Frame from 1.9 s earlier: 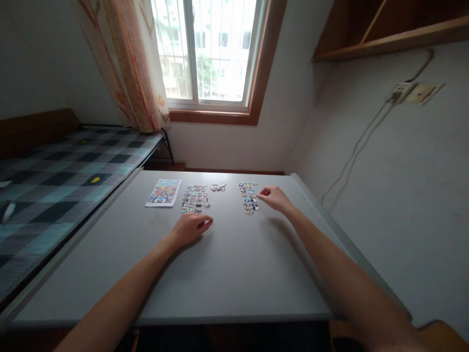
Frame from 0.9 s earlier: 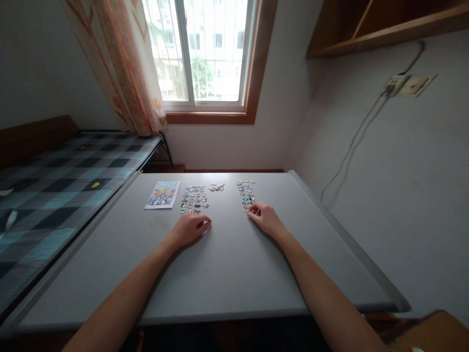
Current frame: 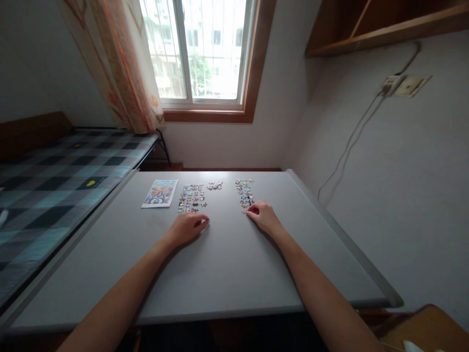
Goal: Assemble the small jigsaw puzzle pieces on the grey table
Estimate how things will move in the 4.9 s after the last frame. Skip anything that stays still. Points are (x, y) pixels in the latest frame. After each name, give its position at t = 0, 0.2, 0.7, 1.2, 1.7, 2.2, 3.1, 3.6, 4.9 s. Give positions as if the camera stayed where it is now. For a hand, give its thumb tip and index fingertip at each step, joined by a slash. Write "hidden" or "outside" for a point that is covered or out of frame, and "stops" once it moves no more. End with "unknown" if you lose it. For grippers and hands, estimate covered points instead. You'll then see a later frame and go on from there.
small jigsaw puzzle piece: (245, 211) (244, 211) (245, 212) (257, 186) (253, 182) stops
small jigsaw puzzle piece: (219, 187) (219, 187) (219, 187) (219, 187) (219, 187) (219, 187) (218, 188) (221, 192) (212, 216)
right hand: (247, 212)/(248, 214) (245, 212)/(247, 213) (245, 214)/(248, 215) (255, 186)/(259, 186) (251, 183)/(255, 183) (251, 182)/(255, 182) (220, 190)/(220, 187) (221, 195)/(222, 193) (213, 214)/(215, 213)

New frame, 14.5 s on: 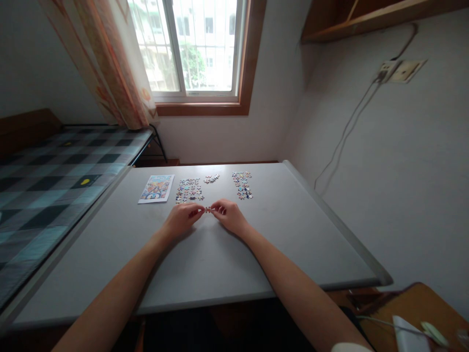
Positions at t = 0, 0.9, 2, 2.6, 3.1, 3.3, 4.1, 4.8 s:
left hand: (202, 212)/(204, 213) (203, 212)/(205, 213) (202, 212)/(205, 214) (203, 211)/(204, 212) (204, 214)/(206, 215) (204, 213)/(206, 214) (207, 215)/(204, 213) (205, 214)/(207, 204)

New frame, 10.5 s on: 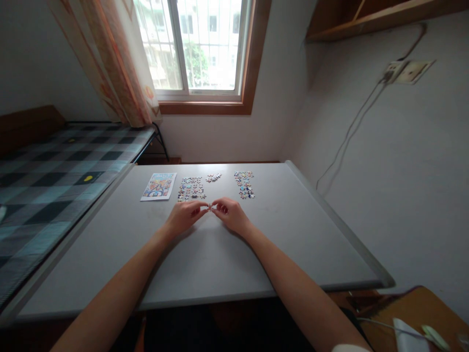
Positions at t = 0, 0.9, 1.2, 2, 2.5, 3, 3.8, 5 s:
small jigsaw puzzle piece: (210, 206) (210, 207) (210, 207) (255, 180) (253, 180) stops
right hand: (213, 210)/(211, 207) (213, 210)/(211, 208) (213, 210)/(212, 208) (255, 180)/(255, 180) (255, 181)/(253, 180) (253, 185)/(250, 181) (253, 185)/(249, 180) (211, 180)/(216, 177)

